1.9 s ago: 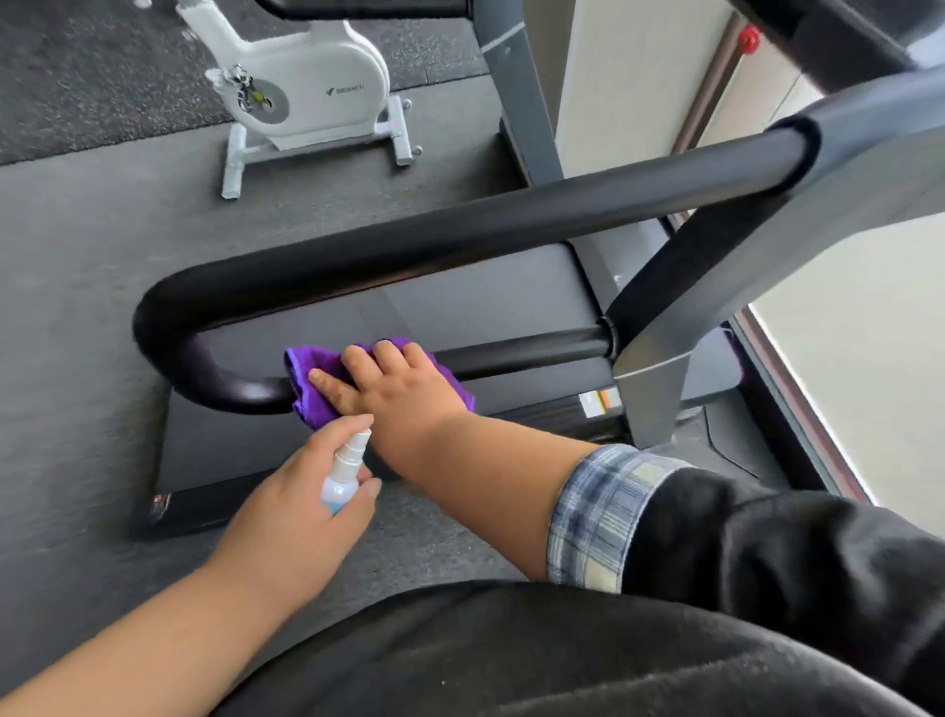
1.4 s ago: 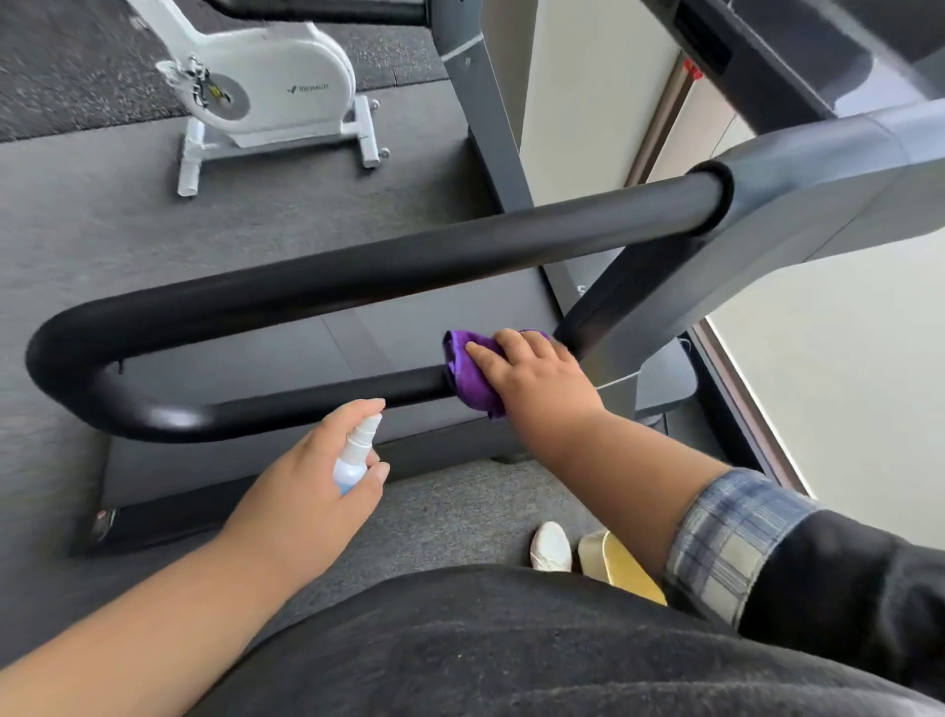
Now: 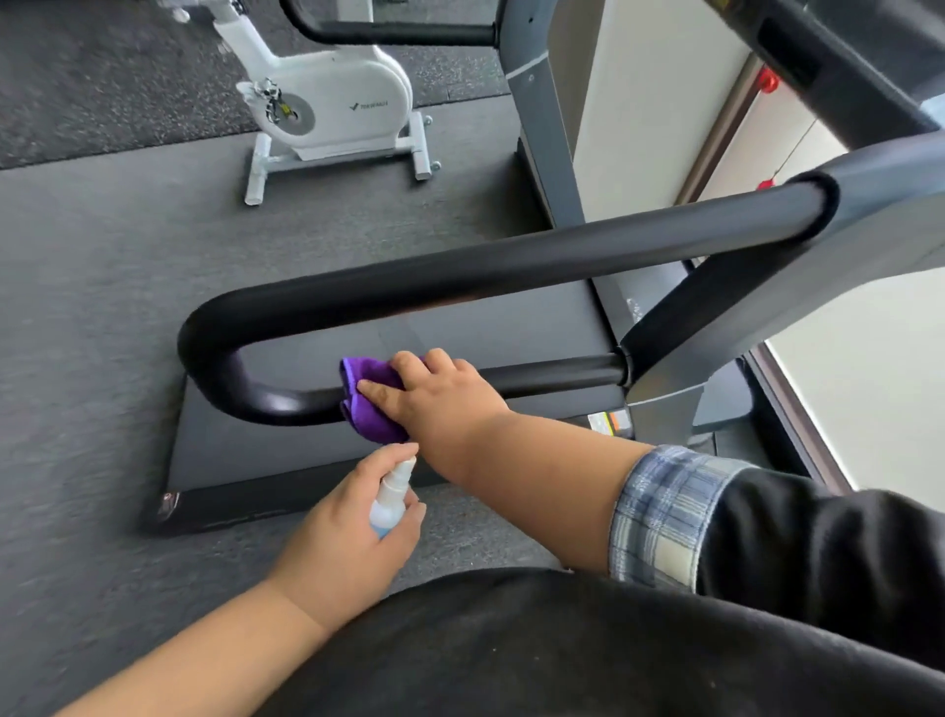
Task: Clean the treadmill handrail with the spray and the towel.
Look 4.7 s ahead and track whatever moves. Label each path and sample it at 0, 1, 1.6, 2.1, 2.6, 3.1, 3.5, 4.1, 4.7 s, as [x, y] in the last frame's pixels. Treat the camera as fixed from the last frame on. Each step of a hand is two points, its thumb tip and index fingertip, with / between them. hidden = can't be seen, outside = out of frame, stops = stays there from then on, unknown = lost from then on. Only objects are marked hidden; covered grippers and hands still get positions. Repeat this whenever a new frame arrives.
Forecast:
purple towel: [381, 399] [438, 515] outside outside outside outside outside outside outside
small white spray bottle: [388, 507] [305, 519] outside outside outside outside outside outside outside
left hand: [419, 510]/[425, 454] [354, 490]/[306, 433] outside outside outside outside outside outside outside
right hand: [404, 434]/[360, 368] [422, 501]/[329, 449] outside outside outside outside outside outside outside

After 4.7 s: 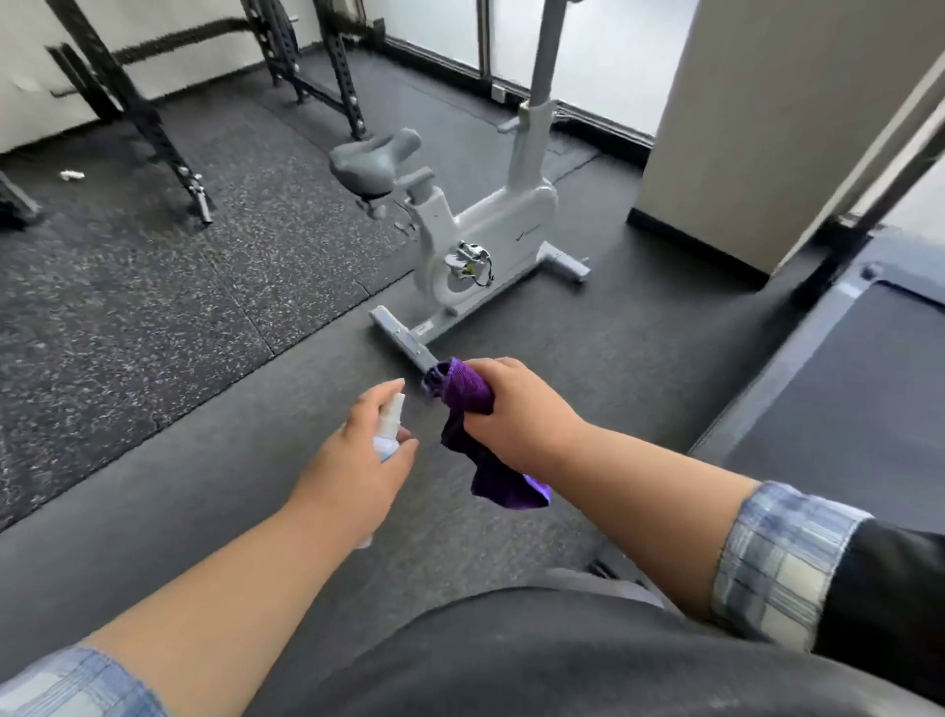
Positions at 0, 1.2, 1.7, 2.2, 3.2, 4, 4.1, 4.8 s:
purple towel: [481, 436] [679, 98] [849, 56] [927, 42] outside outside outside outside
small white spray bottle: [385, 444] [653, 87] [843, 33] [928, 11] outside outside outside outside
left hand: [411, 439]/[403, 383] [683, 83]/[690, 72] [879, 30]/[894, 20] outside outside outside outside outside
right hand: [469, 420]/[448, 388] [684, 87]/[683, 74] [851, 56]/[902, 31] outside outside outside outside outside

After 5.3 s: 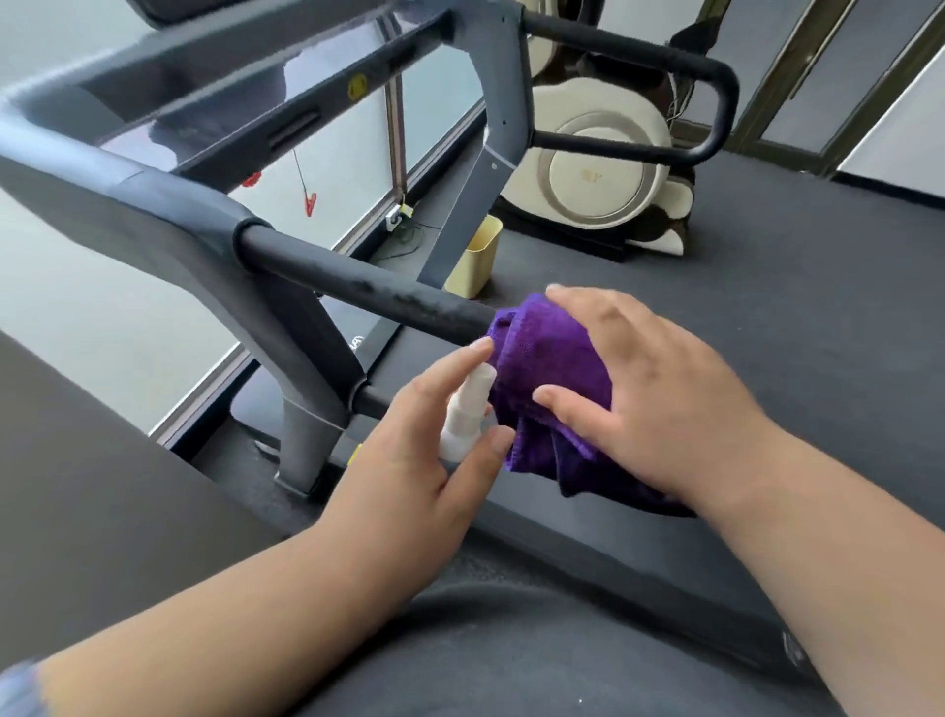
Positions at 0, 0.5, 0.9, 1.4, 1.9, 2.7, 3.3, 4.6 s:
purple towel: [561, 392] [379, 330] [372, 339] [286, 308] [282, 310] [283, 308] [328, 324] [666, 450]
small white spray bottle: [462, 432] [307, 458] [218, 435] [221, 460] [219, 453] [214, 453] [297, 473] [760, 591]
left hand: [507, 442]/[491, 350] [366, 453]/[321, 359] [283, 426]/[229, 352] [275, 444]/[232, 372] [270, 433]/[218, 371] [264, 431]/[215, 365] [353, 446]/[307, 378] [765, 546]/[812, 500]
right hand: [538, 393]/[554, 291] [323, 316]/[359, 253] [341, 316]/[374, 254] [239, 258]/[291, 218] [218, 256]/[291, 217] [215, 258]/[274, 198] [287, 275]/[331, 241] [664, 400]/[663, 348]

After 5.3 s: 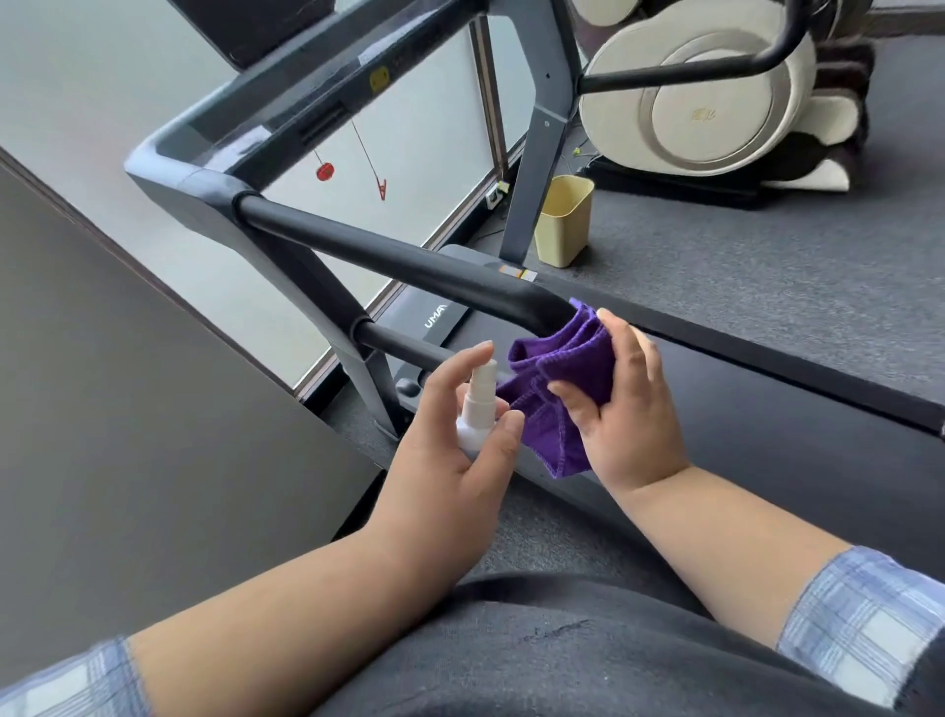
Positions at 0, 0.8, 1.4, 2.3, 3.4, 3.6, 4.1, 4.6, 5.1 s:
purple towel: [561, 384] [566, 405] [496, 341] [282, 261] [302, 239] [328, 248] [488, 308] [548, 358] [538, 360]
small white spray bottle: [474, 426] [469, 395] [410, 367] [170, 325] [180, 335] [239, 350] [403, 410] [433, 437] [413, 408]
left hand: [520, 415]/[506, 352] [515, 388]/[505, 323] [458, 358]/[433, 293] [209, 317]/[171, 269] [225, 331]/[179, 279] [281, 347]/[248, 293] [452, 408]/[433, 340] [476, 433]/[461, 371] [457, 405]/[435, 339]
right hand: [556, 378]/[604, 313] [575, 386]/[611, 331] [439, 291]/[452, 229] [227, 219]/[262, 180] [296, 242]/[289, 182] [330, 250]/[300, 179] [479, 313]/[493, 240] [543, 366]/[592, 284] [535, 363]/[573, 267]

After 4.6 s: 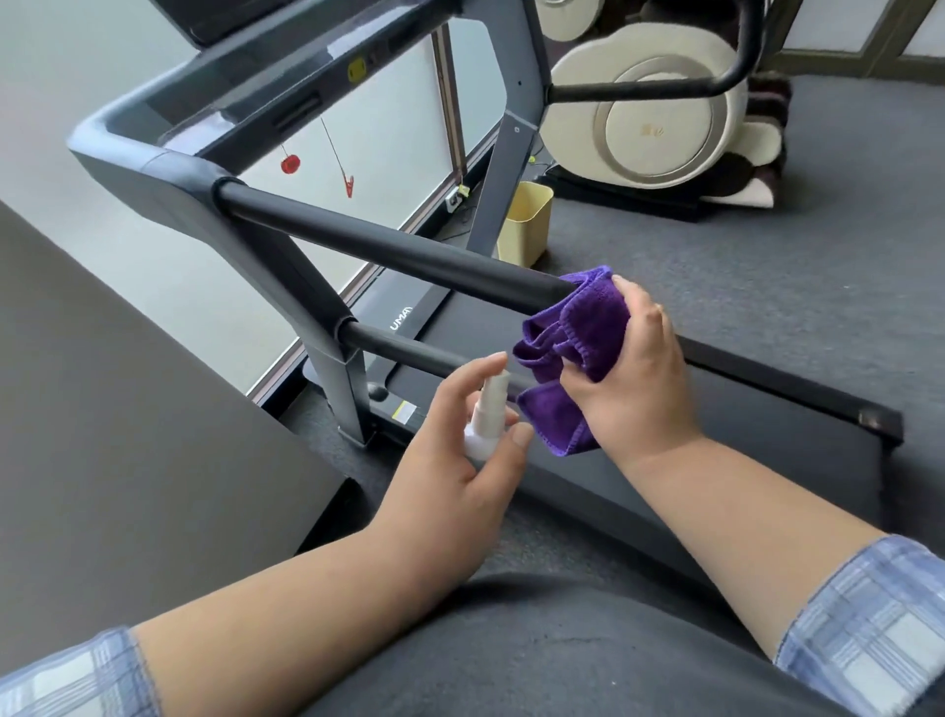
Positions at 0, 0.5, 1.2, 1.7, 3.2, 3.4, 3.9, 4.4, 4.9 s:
purple towel: [569, 355] [560, 357] [440, 260] [306, 220] [358, 238] [395, 250] [524, 311] [566, 350] [577, 383]
small white spray bottle: [483, 435] [460, 406] [285, 358] [191, 351] [203, 340] [252, 354] [454, 422] [509, 449] [502, 450]
left hand: [523, 429]/[515, 366] [501, 401]/[488, 334] [330, 348]/[299, 288] [235, 347]/[202, 293] [244, 342]/[228, 282] [301, 359]/[270, 299] [504, 423]/[496, 358] [551, 445]/[550, 380] [542, 446]/[539, 384]
right hand: [564, 363]/[613, 282] [555, 360]/[597, 265] [401, 252]/[402, 220] [274, 196]/[278, 174] [340, 242]/[334, 182] [376, 268]/[371, 194] [505, 314]/[522, 244] [558, 351]/[597, 274] [570, 375]/[621, 312]

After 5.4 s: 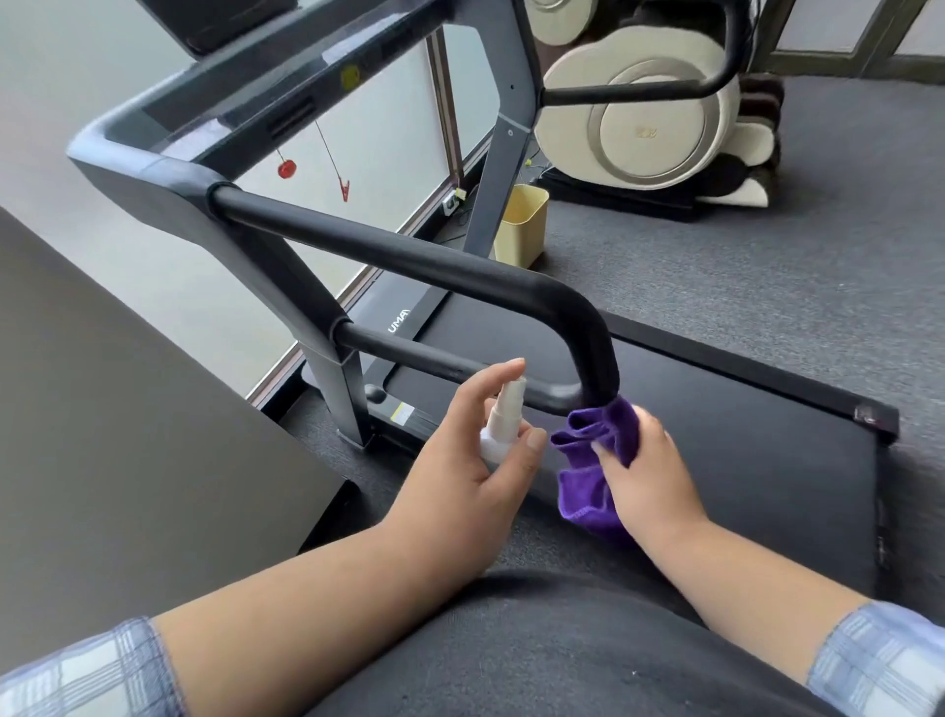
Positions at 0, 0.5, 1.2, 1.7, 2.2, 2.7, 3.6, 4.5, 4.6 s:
purple towel: [594, 461] [498, 458] [273, 292] [238, 217] [275, 229] [398, 281] [586, 444] [429, 274] [390, 256]
small white spray bottle: [498, 439] [394, 434] [153, 214] [108, 220] [152, 230] [269, 246] [376, 335] [216, 266] [185, 250]
left hand: [539, 432]/[533, 368] [428, 400]/[408, 350] [175, 199]/[155, 153] [133, 212]/[102, 168] [180, 218]/[158, 174] [303, 237]/[284, 183] [410, 317]/[401, 264] [252, 257]/[229, 207] [226, 245]/[194, 194]
right hand: [597, 443]/[604, 408] [496, 463]/[510, 393] [272, 305]/[281, 224] [225, 240]/[226, 154] [264, 220]/[266, 163] [389, 272]/[407, 217] [587, 421]/[611, 381] [404, 288]/[415, 219] [368, 274]/[369, 207]

